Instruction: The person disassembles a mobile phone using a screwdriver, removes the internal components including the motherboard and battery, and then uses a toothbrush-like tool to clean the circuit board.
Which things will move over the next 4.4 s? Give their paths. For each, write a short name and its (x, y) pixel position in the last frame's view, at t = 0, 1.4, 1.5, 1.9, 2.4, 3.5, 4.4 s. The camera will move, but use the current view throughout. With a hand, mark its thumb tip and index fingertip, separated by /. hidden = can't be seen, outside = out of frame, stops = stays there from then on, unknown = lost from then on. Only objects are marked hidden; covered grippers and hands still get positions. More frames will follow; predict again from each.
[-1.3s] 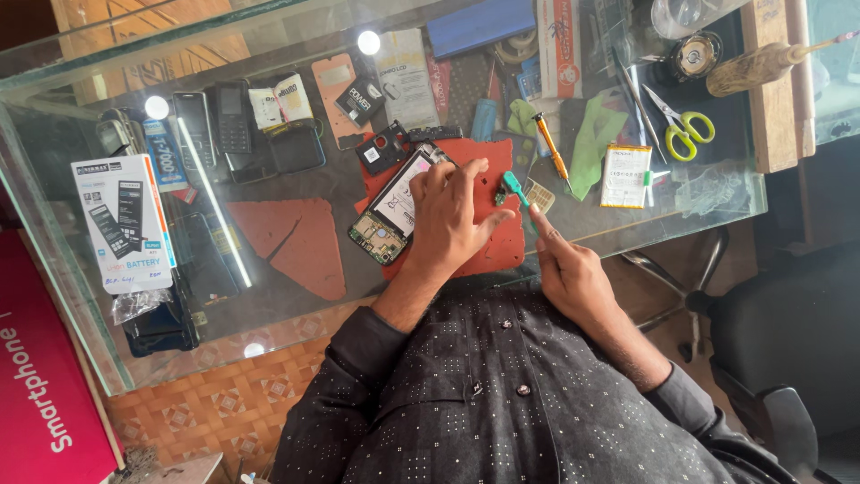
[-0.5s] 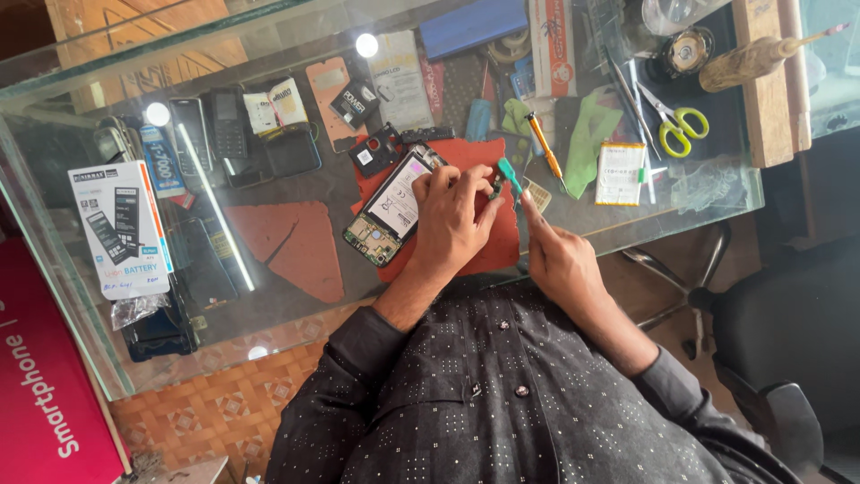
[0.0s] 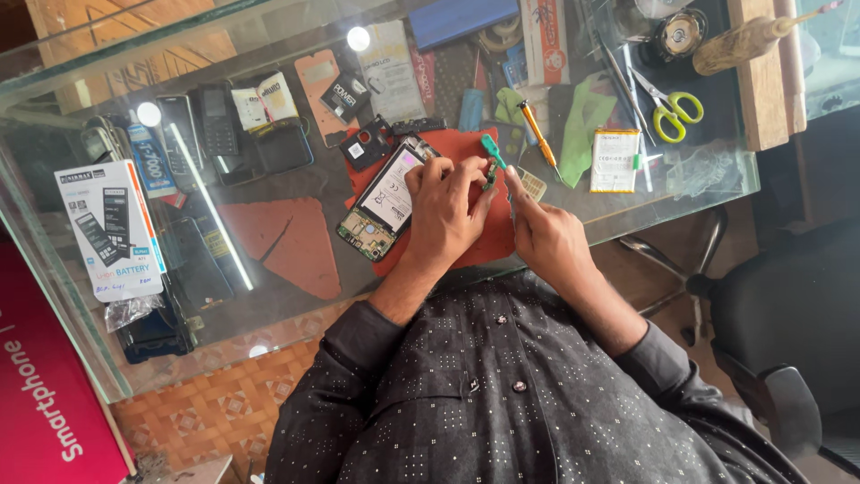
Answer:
green toothbrush: (504, 167) (501, 193) (514, 184) (510, 185) (507, 176) (510, 185) (508, 185)
small green charging board: (490, 176) (473, 181) (481, 173) stops
left hand: (493, 192)/(484, 164) (484, 187)/(473, 181) (480, 192)/(473, 180) (477, 191)/(469, 188) (486, 187)/(470, 191) (490, 184)/(471, 134) (491, 178)/(461, 134)
right hand: (521, 216)/(510, 171) (533, 231)/(519, 190) (531, 234)/(519, 189) (523, 231)/(512, 188) (531, 217)/(516, 175) (526, 220)/(517, 181) (527, 232)/(514, 188)

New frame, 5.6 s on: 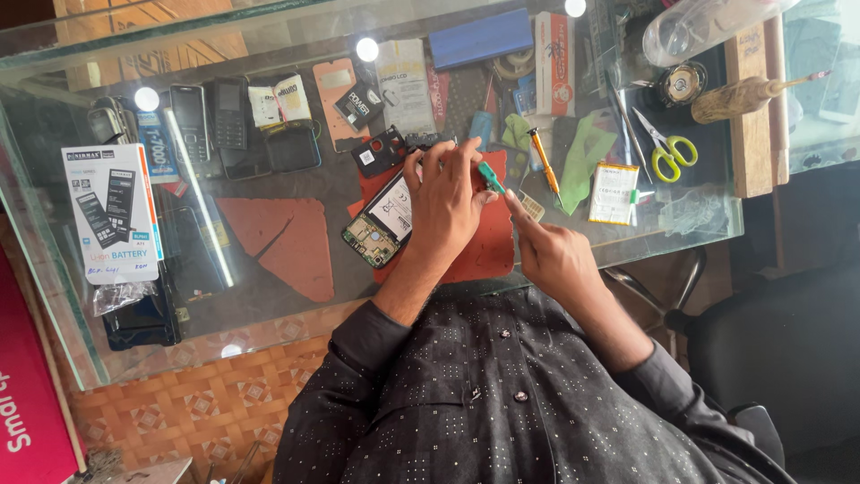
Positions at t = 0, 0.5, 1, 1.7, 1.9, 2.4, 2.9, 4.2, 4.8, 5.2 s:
green toothbrush: (501, 191) (516, 209) (516, 208) (507, 205) (513, 211) (520, 225) (523, 223) (501, 196) (519, 216) (580, 199)
small green charging board: (485, 183) (484, 181) (489, 185) (490, 190) (491, 191) (492, 194) (492, 194) (486, 189) (494, 198) (499, 192)
left hand: (495, 196)/(475, 142) (497, 198)/(477, 147) (492, 199)/(483, 172) (479, 191)/(484, 173) (482, 193)/(487, 171) (487, 192)/(487, 186) (481, 194)/(485, 186) (499, 209)/(480, 163) (491, 199)/(486, 188) (495, 193)/(486, 193)
right hand: (523, 235)/(509, 193) (536, 247)/(521, 205) (533, 252)/(521, 209) (527, 248)/(514, 205) (530, 251)/(520, 209) (542, 264)/(530, 225) (543, 261)/(531, 222) (529, 240)/(510, 199) (538, 262)/(524, 219) (588, 234)/(585, 199)

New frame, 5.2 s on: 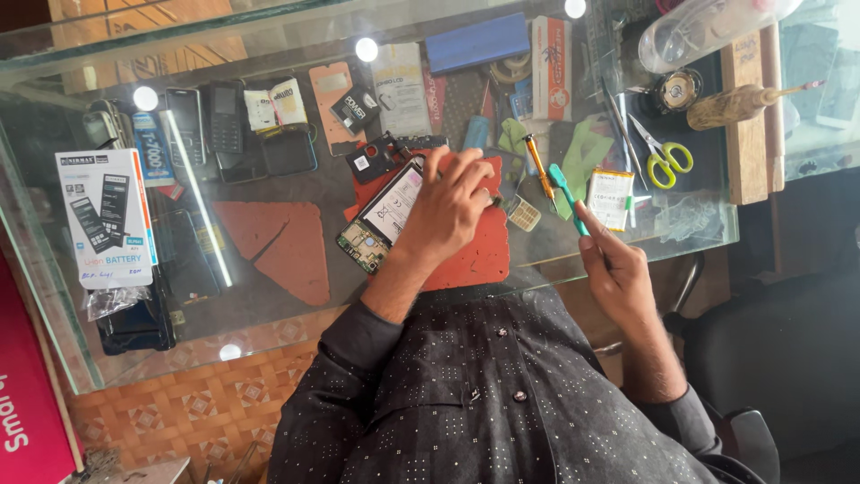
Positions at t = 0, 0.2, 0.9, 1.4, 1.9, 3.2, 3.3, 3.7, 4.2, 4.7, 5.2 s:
green toothbrush: (575, 207) (558, 199) (505, 219) (519, 144) (501, 142) stops
opened smartphone body: (390, 211) (392, 214) (389, 216) (411, 205) (431, 220) (439, 228) (439, 229) (436, 226) (420, 226) (422, 232) (418, 240)
phone motherboard: (363, 246) (363, 246) (363, 246) (384, 243) hidden (423, 196) (423, 196) (419, 192) (395, 192) (404, 198) (410, 203)
orange screwdriver: (540, 169) (540, 169) (540, 169) (540, 169) (540, 169) (540, 169) (540, 169) (540, 169) (540, 169) (540, 169) (558, 132)
left hand: (490, 202)/(482, 201) (483, 202)/(474, 200) (475, 204)/(470, 204) (427, 244)/(369, 202) (414, 240)/(391, 207) (438, 219)/(429, 191) (438, 218)/(429, 190) (434, 215)/(425, 187) (406, 211)/(389, 178) (414, 216)/(392, 174) (430, 214)/(392, 173)
right hand: (584, 241)/(580, 207) (571, 235)/(567, 199) (534, 252)/(520, 217) (518, 220)/(522, 177) (465, 214)/(455, 172) (445, 205)/(450, 197) (445, 204)/(450, 198) (437, 202)/(436, 191) (467, 174)/(464, 170) (483, 167)/(478, 150) (568, 138)/(576, 129)

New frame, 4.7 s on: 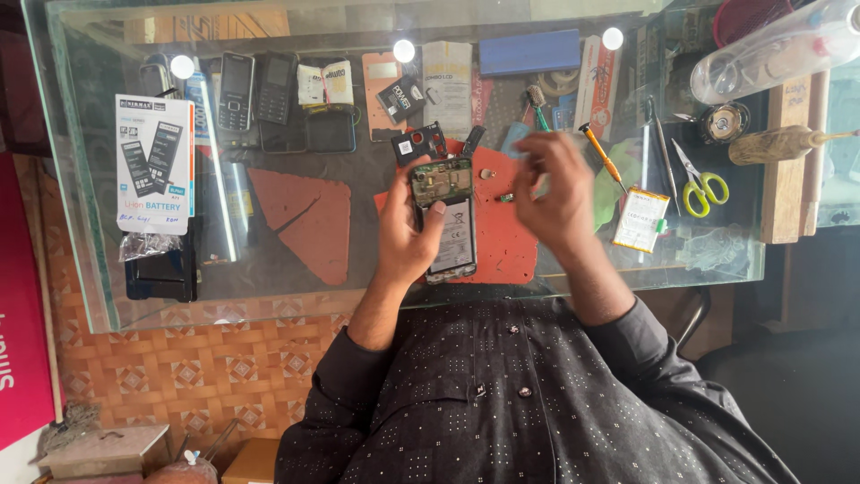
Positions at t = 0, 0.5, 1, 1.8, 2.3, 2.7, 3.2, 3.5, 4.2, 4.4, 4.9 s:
opened smartphone body: (447, 221) (442, 227) (445, 228) (448, 227) (454, 234) stops
phone motherboard: (441, 181) (445, 188) (448, 188) (453, 189) (461, 199) (456, 195) (455, 194) (455, 195) (454, 201) (462, 201) (465, 200)
thin metal pry tool: (665, 155) (665, 155) (639, 131) (555, 148) (556, 172) (560, 181) (536, 199) (524, 205) (537, 158) (539, 167) (534, 179)
orange screwdriver: (603, 156) (603, 140) (574, 146) stops
left hand: (442, 203)/(428, 158) (458, 204)/(427, 158) (460, 203)/(432, 160) (466, 208)/(434, 159) (469, 212)/(455, 182) (466, 208)/(452, 179) (465, 204)/(450, 178) (465, 205)/(451, 183) (463, 211)/(453, 188) (465, 214)/(456, 181) (467, 215)/(454, 174)
right hand: (519, 165)/(518, 147) (602, 152)/(611, 145) (657, 150)/(661, 149) (534, 174)/(539, 169) (520, 177)/(530, 169) (527, 183)/(543, 177) (510, 188)/(524, 186) (504, 187)/(519, 192) (522, 166)/(535, 164) (527, 171)/(541, 167) (505, 183)/(520, 177)

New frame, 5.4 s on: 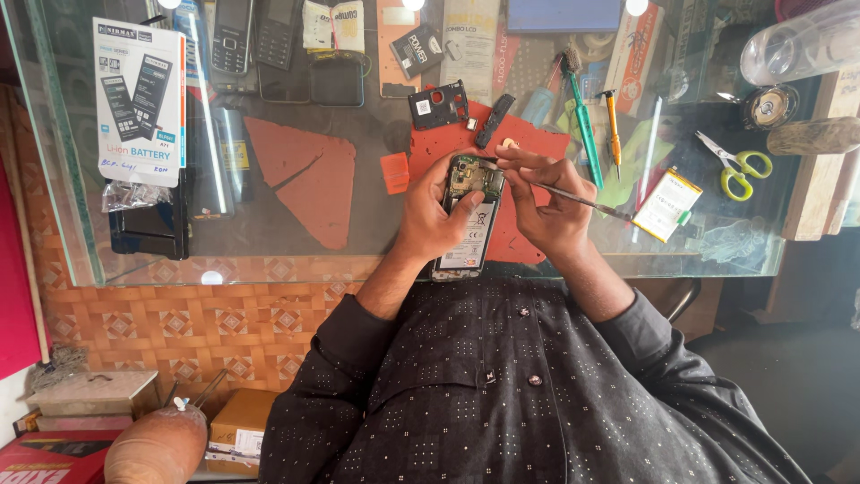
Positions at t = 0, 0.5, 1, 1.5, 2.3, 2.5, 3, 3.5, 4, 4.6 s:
opened smartphone body: (468, 218) (468, 220) (476, 223) (473, 216) (473, 214) (474, 214) (474, 211) (372, 191) (288, 163) (300, 163)
phone motherboard: (476, 179) (476, 182) (491, 188) (488, 174) (483, 169) (485, 165) (488, 169) (587, 127) (598, 133) (664, 139)
thin metal pry tool: (570, 196) (566, 155) (556, 149) (581, 152) (520, 147) (529, 151) (583, 142) (649, 130) (653, 134) (705, 152)
left hand: (481, 194)/(474, 152) (481, 197)/(475, 153) (491, 205)/(476, 148) (477, 181)/(474, 169) (457, 169)/(471, 161) (469, 183)/(469, 169) (475, 182)/(472, 181) (356, 166)/(357, 153) (290, 137)/(273, 114) (482, 139)/(474, 121)
right hand: (511, 171)/(531, 176) (530, 158)/(545, 155) (535, 153)/(541, 151) (579, 151)/(572, 141) (502, 178)/(514, 165) (509, 176)/(517, 167) (503, 185)/(521, 186) (609, 145)/(613, 146) (618, 151)/(624, 150) (674, 161)/(673, 163)

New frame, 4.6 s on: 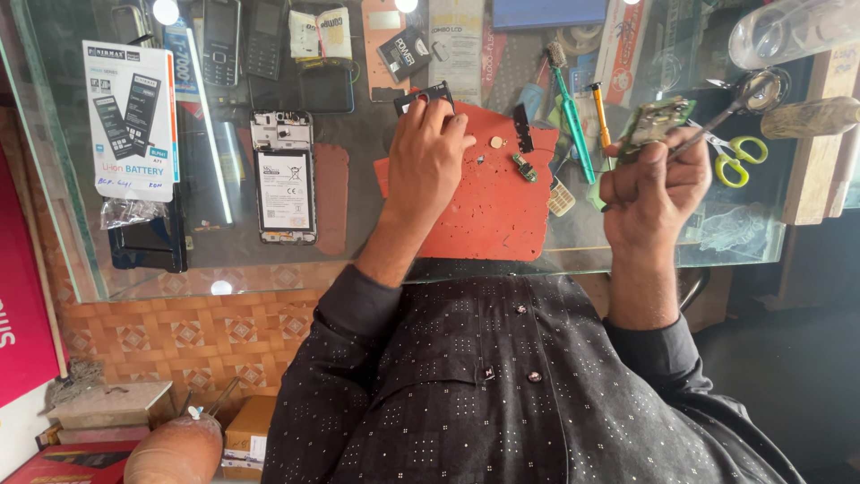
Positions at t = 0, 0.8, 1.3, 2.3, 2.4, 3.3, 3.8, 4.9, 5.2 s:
phone motherboard: (653, 126) (655, 131) (693, 122) (573, 164) (571, 163) (592, 146) (611, 156) (509, 171) (508, 171)
thin metal pry tool: (695, 137) (703, 131) (711, 147) (593, 170) (592, 166) (622, 126) (626, 147) (532, 172) (528, 170)
black plastic motherboard cover: (422, 101) (426, 107) (426, 107) (426, 107) (426, 107) (426, 107) (426, 107) (406, 101) (281, 137)
black speaker strip: (521, 129) (542, 130) (521, 167) (523, 198) (521, 200) (359, 177) (273, 165) stops
left hand: (472, 137)/(462, 120) (561, 194)/(548, 188) (512, 155)/(522, 159) (541, 193)/(553, 194) (540, 194)/(552, 199) (315, 146)/(308, 129) (497, 144)/(505, 136) (422, 127)/(403, 126) (299, 150)/(273, 148)
right hand: (664, 148)/(664, 150) (667, 149)/(667, 152) (704, 142)/(687, 148) (559, 176)/(574, 168) (562, 170)/(579, 168) (584, 157)/(591, 145) (601, 172)/(605, 161) (517, 192)/(525, 182) (514, 191)/(520, 173)

